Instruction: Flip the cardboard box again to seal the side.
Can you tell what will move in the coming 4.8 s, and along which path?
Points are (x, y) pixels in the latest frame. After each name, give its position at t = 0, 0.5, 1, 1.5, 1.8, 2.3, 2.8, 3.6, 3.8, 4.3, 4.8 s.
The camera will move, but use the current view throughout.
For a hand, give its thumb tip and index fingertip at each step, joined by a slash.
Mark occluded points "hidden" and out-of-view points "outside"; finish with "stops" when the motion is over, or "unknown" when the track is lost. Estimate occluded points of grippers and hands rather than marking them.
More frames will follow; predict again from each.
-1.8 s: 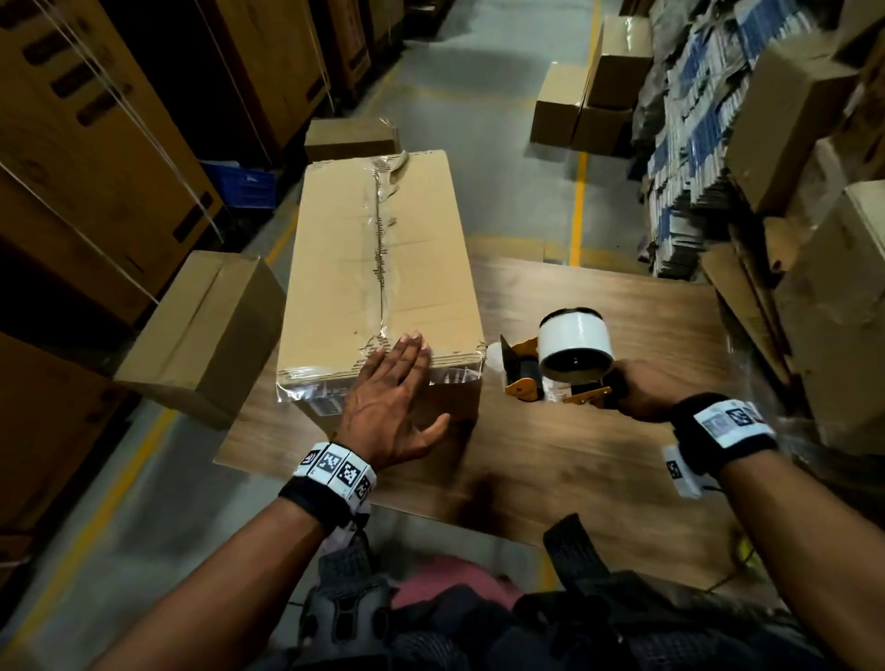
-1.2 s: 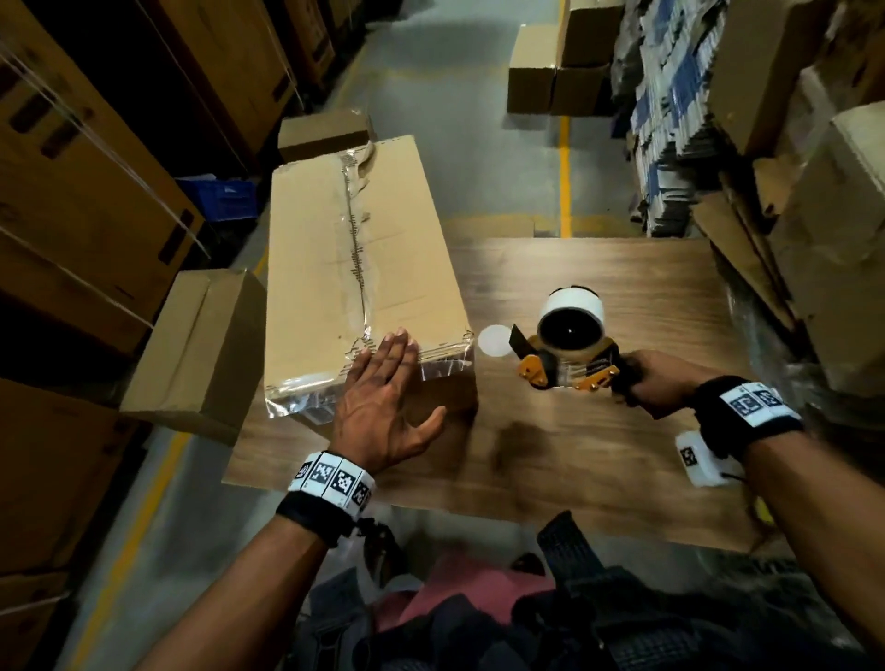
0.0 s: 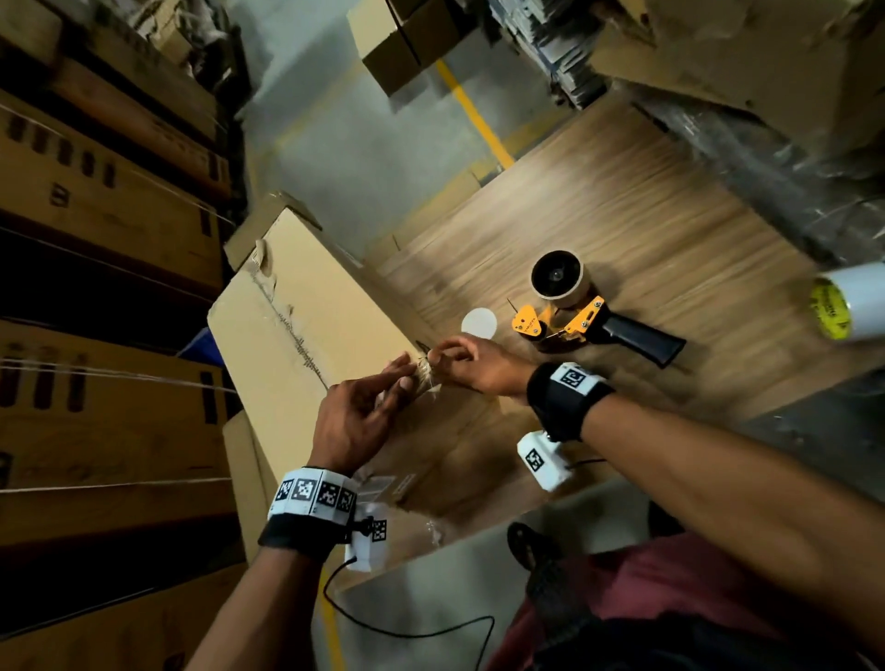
taped brown cardboard box: (329, 367) (329, 367) (329, 367) (329, 367) (329, 367) (329, 367) (329, 367) (311, 375) (312, 371) (307, 367) (307, 363)
left hand: (407, 380)/(414, 365) (388, 394)/(407, 373) (395, 403)/(406, 374) (401, 412)/(409, 373) (400, 413)/(409, 374) (396, 418)/(407, 373) (391, 421)/(400, 377) (299, 542)/(314, 463) (307, 527)/(314, 460) (315, 523)/(309, 460) (322, 520)/(311, 458)
right hand: (433, 360)/(435, 352) (442, 373)/(433, 344) (439, 392)/(451, 349) (435, 400)/(456, 353) (412, 383)/(430, 361) (436, 403)/(445, 350) (445, 373)/(416, 333) (371, 452)/(366, 382) (343, 467)/(334, 410) (326, 500)/(307, 442) (357, 502)/(311, 445)

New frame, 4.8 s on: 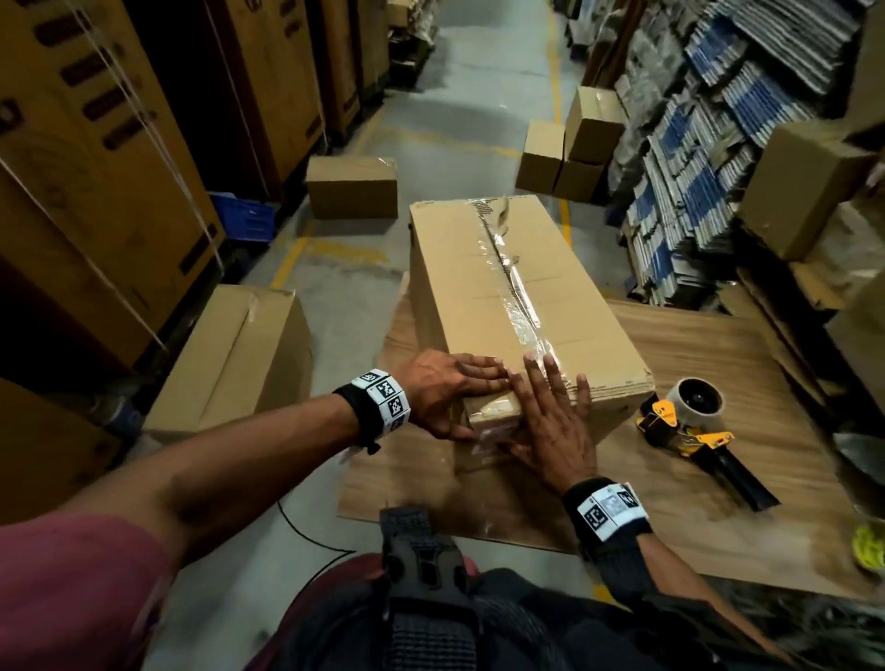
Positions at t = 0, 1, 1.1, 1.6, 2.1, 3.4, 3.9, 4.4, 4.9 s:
taped brown cardboard box: (520, 307) (518, 304) (518, 305) (516, 305) (517, 302) (446, 330) (436, 323) (419, 340) (421, 333)
left hand: (481, 432)/(508, 377) (479, 455)/(487, 370) (470, 450)/(486, 370) (467, 436)/(483, 370) (489, 424)/(494, 385) (391, 405)/(408, 372) (453, 388)/(391, 349) (455, 352)/(390, 327) (458, 336)/(401, 306)
right hand: (497, 442)/(517, 367) (493, 421)/(505, 374) (492, 424)/(505, 374) (489, 429)/(508, 373) (522, 416)/(521, 372) (554, 427)/(530, 413) (519, 382)/(495, 327) (551, 311)/(558, 285) (569, 347)/(578, 349)

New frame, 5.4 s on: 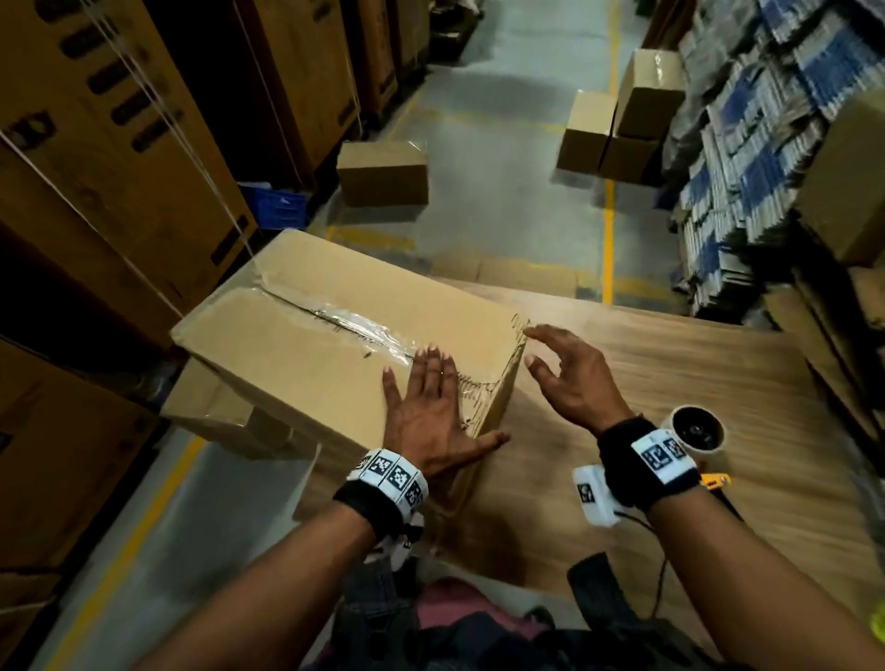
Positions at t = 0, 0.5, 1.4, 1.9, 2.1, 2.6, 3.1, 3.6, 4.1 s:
taped brown cardboard box: (362, 346) (424, 327) (497, 318) stops
orange and black tape dispenser: (700, 457) (700, 457) (700, 457) (693, 468) (690, 468) (675, 405) (533, 398) (523, 374) (543, 365)
left hand: (504, 424)/(445, 355) (452, 456)/(464, 374) (535, 429)/(534, 378) (545, 429)/(535, 387) (547, 429)/(535, 386) (563, 418)/(519, 366) (430, 441)/(417, 390) (382, 429)/(419, 414) (454, 415)/(448, 398)
right hand: (525, 357)/(524, 329) (525, 438)/(536, 404) (637, 433)/(642, 410) (697, 505)/(707, 512) (691, 509)/(694, 513) (700, 464)/(676, 463) (543, 467)/(538, 457) (540, 448)/(537, 446) (564, 430)/(559, 433)

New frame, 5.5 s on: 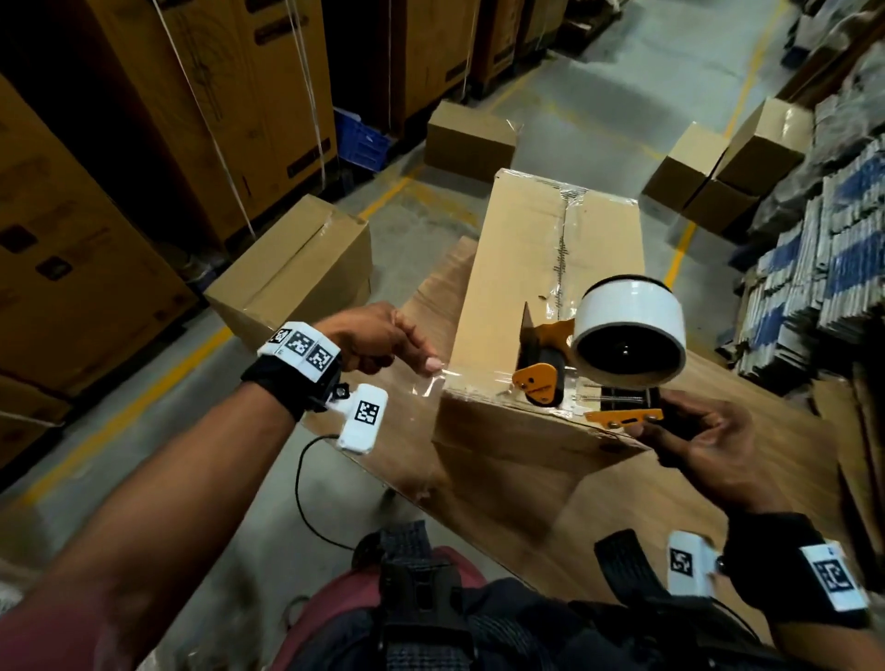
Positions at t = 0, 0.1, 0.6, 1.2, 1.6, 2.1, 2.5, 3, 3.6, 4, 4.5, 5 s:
orange and black tape dispenser: (608, 371) (599, 375) (575, 391) (569, 395) (572, 390) (569, 388) (633, 408) (690, 421) (707, 432) (737, 454) (665, 460) (681, 475)
left hand: (428, 369)/(430, 364) (430, 370)/(431, 365) (436, 371)/(431, 362) (447, 378)/(432, 384) (412, 400)/(406, 386) (486, 443)/(478, 357) (494, 457)/(491, 373) (496, 453)/(492, 373) (651, 502)/(623, 420) (638, 498)/(632, 412) stops
right hand: (632, 419)/(637, 398) (625, 428)/(638, 408) (607, 442)/(608, 411) (607, 444)/(602, 414) (618, 441)/(595, 420) (619, 444)/(598, 423) (687, 455)/(672, 434) (756, 475)/(732, 455) (757, 481)/(762, 471) (800, 505)/(782, 484) (704, 513)/(689, 493) (708, 531)/(713, 529)

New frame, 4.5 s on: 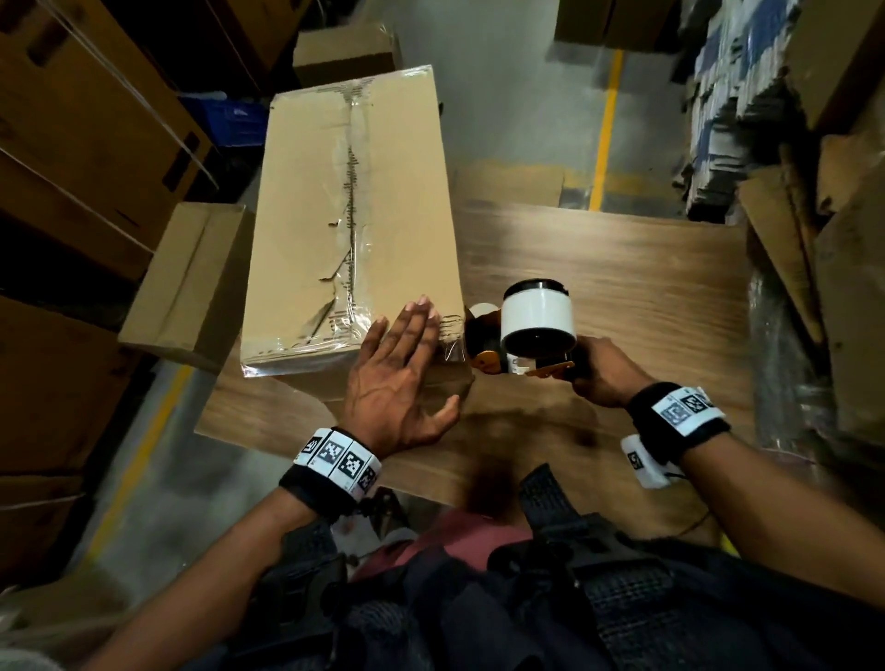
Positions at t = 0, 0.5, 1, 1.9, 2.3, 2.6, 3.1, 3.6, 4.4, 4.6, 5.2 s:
taped brown cardboard box: (353, 232) (353, 232) (353, 232) (353, 232) (353, 232) (353, 232) (374, 236) (367, 226) stops
orange and black tape dispenser: (532, 339) (553, 348) (565, 336) (589, 349) stops
left hand: (456, 395)/(429, 313) (457, 399)/(435, 312) (470, 361)/(474, 296) (394, 329)/(456, 310) (406, 316)/(454, 310) (407, 318)/(454, 308) (287, 278)/(305, 273) (268, 369)/(305, 312) (283, 370)/(302, 313) (284, 368)/(300, 313) (297, 355)/(300, 311)
right hand: (573, 378)/(555, 364) (585, 394)/(592, 390) (561, 375)/(605, 344) (420, 360)/(456, 344) (486, 314)/(498, 306) (478, 316)/(496, 302) (410, 315)/(462, 267) (380, 354)/(440, 266) (288, 354)/(334, 290) (298, 356)/(334, 297) (331, 350)/(330, 300)

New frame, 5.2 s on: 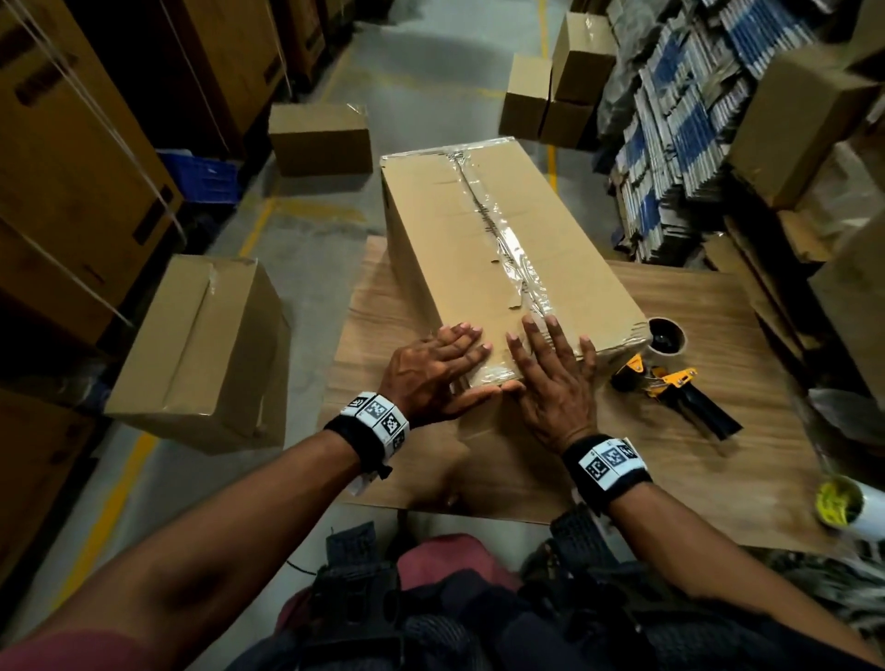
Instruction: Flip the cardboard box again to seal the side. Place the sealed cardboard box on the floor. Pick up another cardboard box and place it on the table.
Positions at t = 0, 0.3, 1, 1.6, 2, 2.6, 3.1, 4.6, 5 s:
taped brown cardboard box: (505, 263) (505, 262) (507, 254) (190, 159) (93, 235) (132, 280) (124, 281) hidden hidden
left hand: (493, 384)/(484, 343) (491, 380)/(482, 342) (494, 336)/(444, 304) (148, 255)/(115, 223) (32, 300)/(16, 276) (65, 365)/(54, 343) (76, 340)/(57, 317) outside outside
right hand: (513, 379)/(516, 331) (510, 376)/(513, 334) (582, 291)/(588, 304) (270, 205)/(287, 212) (160, 273)/(166, 273) (174, 346)/(179, 336) (160, 327)/(176, 328) outside outside

